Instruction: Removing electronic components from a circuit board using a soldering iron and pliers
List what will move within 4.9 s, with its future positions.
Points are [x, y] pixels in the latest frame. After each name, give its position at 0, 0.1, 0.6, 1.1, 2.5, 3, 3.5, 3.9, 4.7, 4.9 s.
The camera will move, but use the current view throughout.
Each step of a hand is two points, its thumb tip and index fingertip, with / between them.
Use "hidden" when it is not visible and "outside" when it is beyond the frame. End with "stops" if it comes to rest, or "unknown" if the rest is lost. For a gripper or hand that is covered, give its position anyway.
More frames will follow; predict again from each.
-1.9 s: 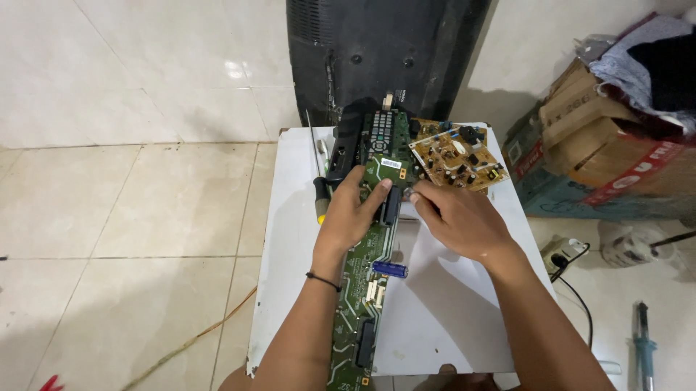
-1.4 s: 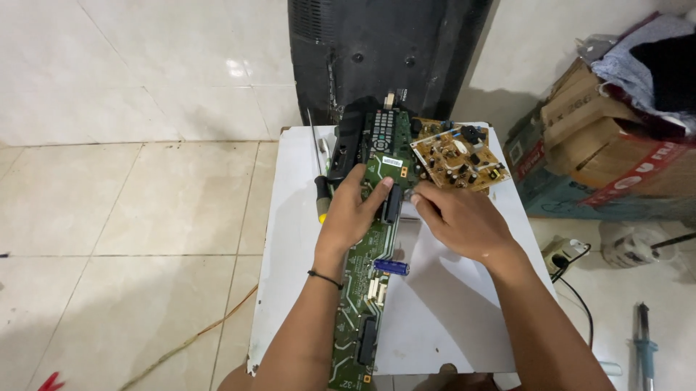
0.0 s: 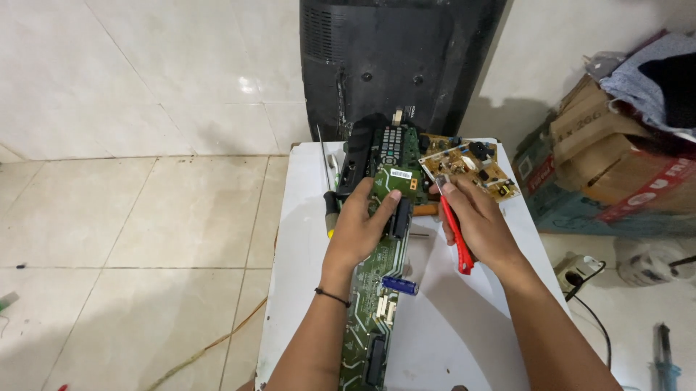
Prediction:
red utility knife: [454, 225] [450, 224] [414, 209] [411, 217] hidden hidden hidden hidden hidden hidden
left hand: [407, 190]/[381, 178] [408, 189]/[379, 179] [393, 197]/[387, 192] [386, 194]/[375, 189] [394, 191]/[374, 184] stops
right hand: [450, 186]/[431, 196] [442, 190]/[427, 198] [425, 212]/[417, 217] [419, 215]/[416, 222] [417, 216]/[418, 229] stops

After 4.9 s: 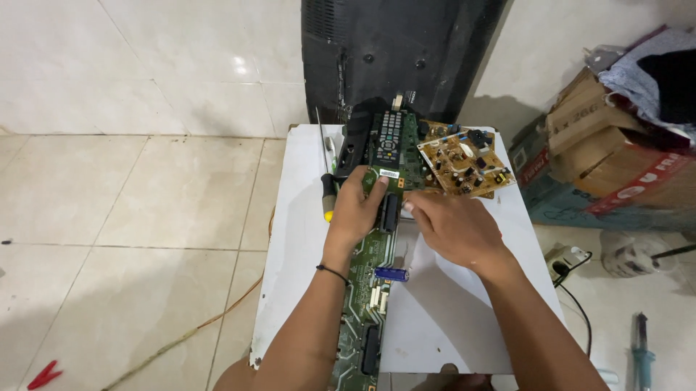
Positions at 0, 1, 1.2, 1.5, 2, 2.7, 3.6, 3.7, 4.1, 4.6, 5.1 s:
red utility knife: hidden [420, 190] [427, 184] [419, 186] [421, 197] [429, 191] [419, 205] [411, 198] stops
right hand: [416, 203]/[419, 216] [425, 191]/[424, 199] [429, 188]/[428, 190] [424, 191]/[414, 176] [419, 194]/[418, 196] [421, 188]/[420, 185] [416, 201]/[417, 204] [416, 200]/[417, 204] [416, 201]/[416, 207] stops

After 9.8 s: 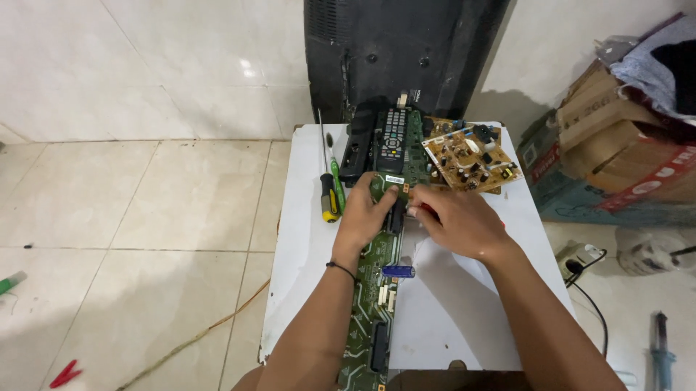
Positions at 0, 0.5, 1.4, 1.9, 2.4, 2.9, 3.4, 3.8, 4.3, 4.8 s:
red utility knife: [424, 210] [419, 210] [422, 205] [470, 175] [447, 187] [434, 200] [427, 205] [424, 201] [423, 207] [435, 191]
left hand: [398, 185]/[381, 175] [397, 185]/[386, 175] [401, 183]/[380, 173] [406, 180]/[384, 167] [403, 178]/[385, 166] [390, 177]/[379, 169] [388, 179]/[379, 170] [385, 179]/[378, 171] [387, 177]/[376, 169] [399, 184]/[388, 173]
right hand: [420, 207]/[423, 213] [422, 206]/[426, 214] [422, 203]/[426, 211] [458, 167]/[464, 167] [434, 183]/[440, 181] [423, 204]/[426, 198] [418, 208]/[421, 207] [418, 206]/[420, 206] [418, 208]/[420, 209] [427, 192]/[435, 191]

